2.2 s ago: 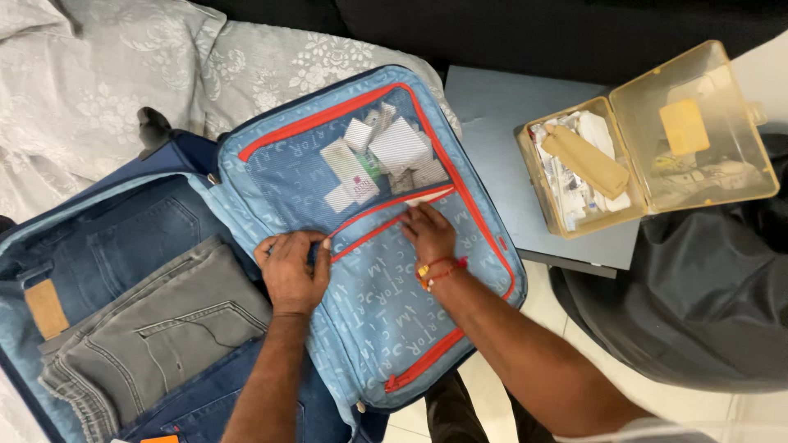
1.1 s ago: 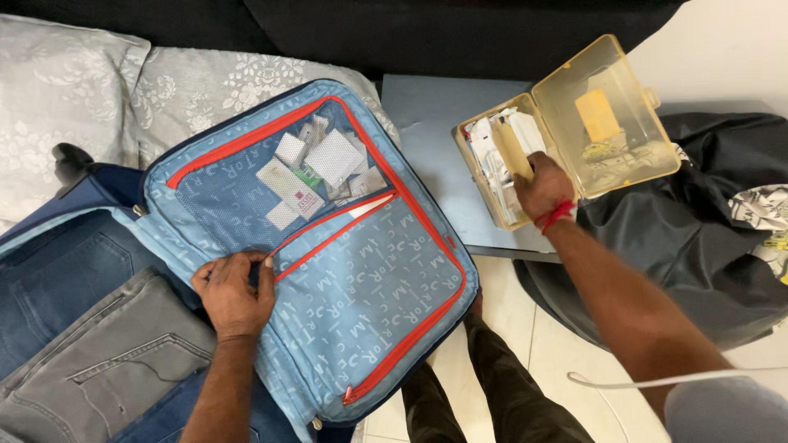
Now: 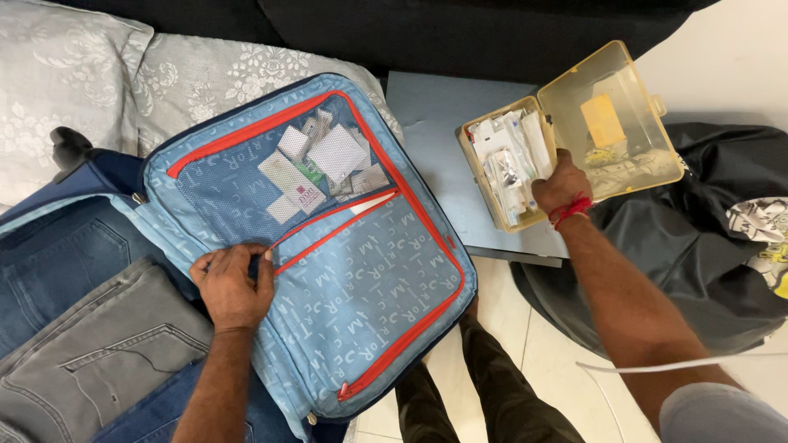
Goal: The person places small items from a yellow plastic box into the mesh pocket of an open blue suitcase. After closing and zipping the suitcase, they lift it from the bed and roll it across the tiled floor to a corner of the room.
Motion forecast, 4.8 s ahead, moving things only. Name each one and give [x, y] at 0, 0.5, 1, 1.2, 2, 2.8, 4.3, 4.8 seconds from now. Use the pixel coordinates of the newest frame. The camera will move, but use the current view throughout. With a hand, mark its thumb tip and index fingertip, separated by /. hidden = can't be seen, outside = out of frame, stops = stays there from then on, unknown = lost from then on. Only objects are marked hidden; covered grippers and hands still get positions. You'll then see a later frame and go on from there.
bunch of white and tan packets: [539, 148] [552, 142] [509, 153] [506, 154] [536, 177] [308, 263] [258, 227] [245, 209]
left hand: [268, 254]/[260, 257] [269, 253]/[261, 256] [270, 254]/[262, 256] [269, 254]/[262, 256] [264, 254]/[258, 254] [251, 259]/[245, 253] [253, 253]/[247, 251] [253, 252]/[248, 249]
right hand: [541, 180]/[555, 155] [542, 172]/[553, 162] [507, 181]/[524, 163] [500, 183]/[517, 167] [512, 199]/[526, 180] [308, 277]/[304, 263] [275, 241]/[285, 223] [268, 253]/[268, 214]

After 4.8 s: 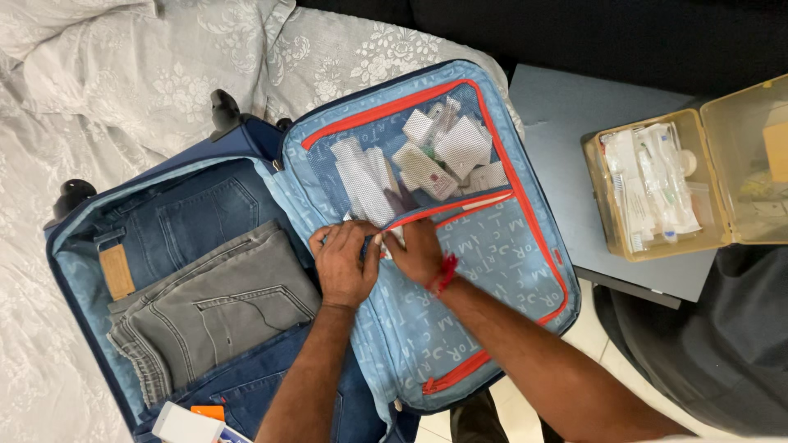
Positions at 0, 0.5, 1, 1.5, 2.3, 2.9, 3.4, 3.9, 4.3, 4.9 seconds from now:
bunch of white and tan packets: [369, 191] [382, 198] [382, 185] [381, 183] [381, 181] stops
bunch of long white packets: [649, 182] [649, 182] [649, 182] [649, 182] [649, 182] [649, 182] [649, 182] [649, 182] [663, 170] [661, 173]
right hand: [382, 237]/[390, 199] [400, 269]/[400, 220] [404, 245]/[405, 217] [420, 234]/[412, 210] [412, 234]/[416, 218] [418, 244]/[413, 219] [416, 265]/[408, 234] [662, 214]/[682, 193] [635, 211]/[669, 190] [626, 206]/[655, 190]

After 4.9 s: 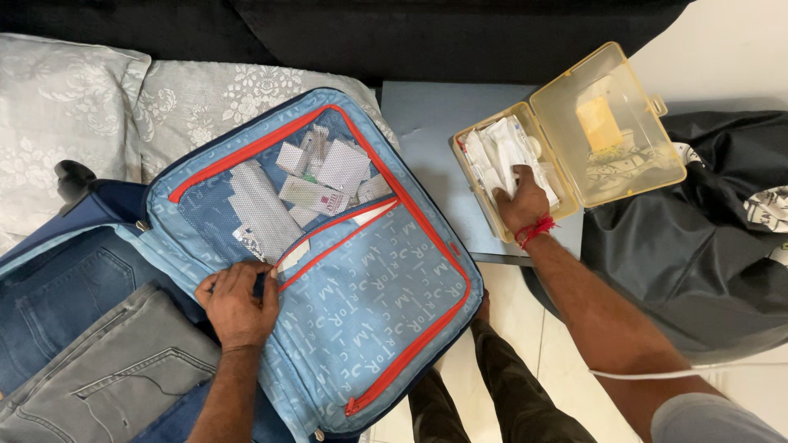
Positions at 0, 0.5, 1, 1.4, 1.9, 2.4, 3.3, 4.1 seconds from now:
bunch of long white packets: [506, 159] [507, 164] [507, 161] [508, 161] [506, 157] [508, 160] [505, 162] [516, 172]
right hand: [496, 191]/[516, 173] [505, 186]/[518, 175] [503, 201]/[522, 174] [511, 190]/[526, 168] [499, 199]/[515, 169] [506, 198]/[524, 171] [500, 197]/[530, 166] [521, 187]/[534, 166]

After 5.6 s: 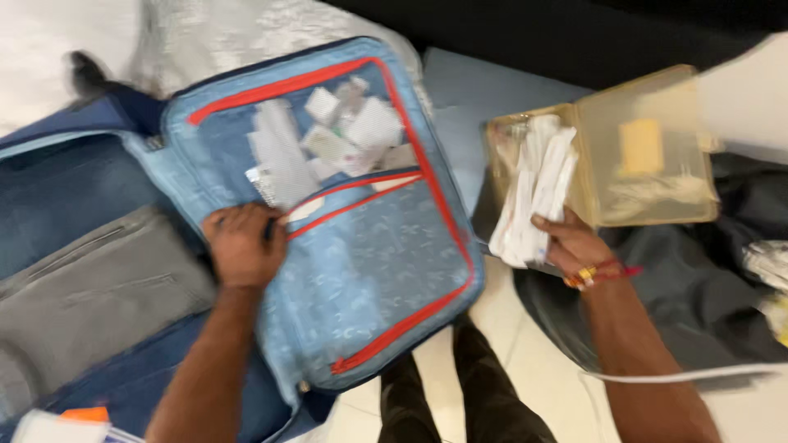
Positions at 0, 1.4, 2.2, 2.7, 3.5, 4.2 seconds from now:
bunch of long white packets: [534, 194] [335, 236] [306, 228] [289, 190] [274, 164] [277, 154]
single thin white packet: hidden [339, 211] [330, 189] [328, 168] [325, 172] [374, 200]
left hand: [283, 219]/[276, 216] [268, 225]/[262, 221] [269, 232]/[266, 222] [264, 225]/[261, 217] [279, 228]/[266, 203] [288, 228]/[274, 213]
right hand: [535, 221]/[529, 201] [343, 250]/[335, 228] [321, 228]/[312, 227] [307, 203]/[301, 200] [299, 201]/[307, 208] [337, 209]/[332, 199]

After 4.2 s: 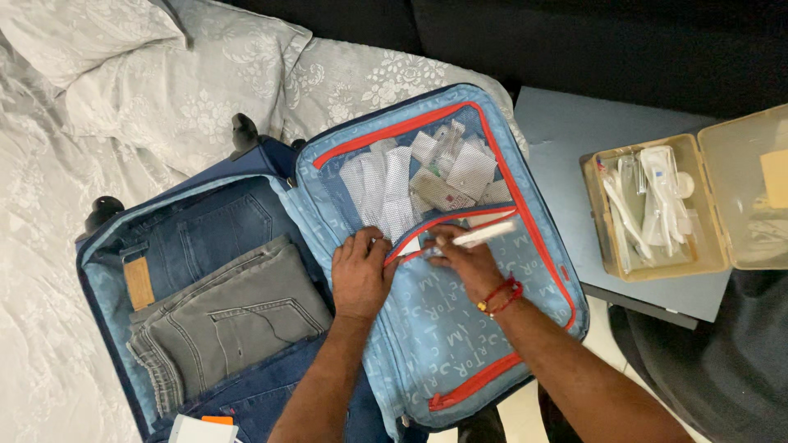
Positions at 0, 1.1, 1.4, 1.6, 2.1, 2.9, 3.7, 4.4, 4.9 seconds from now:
yellow plastic box: [704, 202] [704, 202] [704, 202] [704, 202] [704, 202] [704, 202] [704, 202] [717, 195] [718, 190]
single thin white packet: [478, 235] [447, 243] [466, 240] [451, 263] [428, 213] [419, 185] stops
right hand: [439, 243]/[433, 233] [430, 239]/[431, 229] [454, 269]/[451, 248] [461, 295]/[466, 283] [434, 240]/[441, 230] [426, 246]/[435, 225] [412, 267]/[413, 255] outside outside

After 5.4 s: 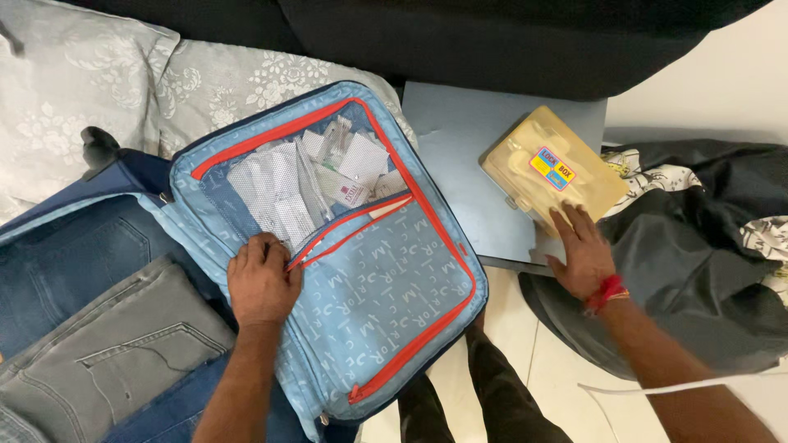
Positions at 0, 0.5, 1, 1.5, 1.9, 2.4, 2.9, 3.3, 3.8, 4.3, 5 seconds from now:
blue suitcase: [229, 277] [229, 277] [229, 277] [229, 277] [229, 277] [229, 277] [229, 277] [229, 277] [229, 277] [248, 323] outside
left hand: [295, 264]/[284, 255] [287, 268]/[276, 254] [282, 272]/[274, 256] [272, 265]/[272, 253] [280, 273]/[274, 267] [265, 269]/[272, 265] [262, 272]/[272, 264] [261, 269]/[272, 262] [264, 269]/[272, 262] [275, 296]/[277, 281] outside
right hand: [546, 261]/[553, 210] [546, 260]/[547, 212] [375, 278]/[370, 264] [322, 256]/[317, 238] [330, 256]/[320, 246] [291, 285]/[290, 274] [284, 287]/[285, 282] [362, 238]/[364, 234] [424, 198]/[428, 197] [462, 260]/[474, 254] [550, 321]/[545, 295]

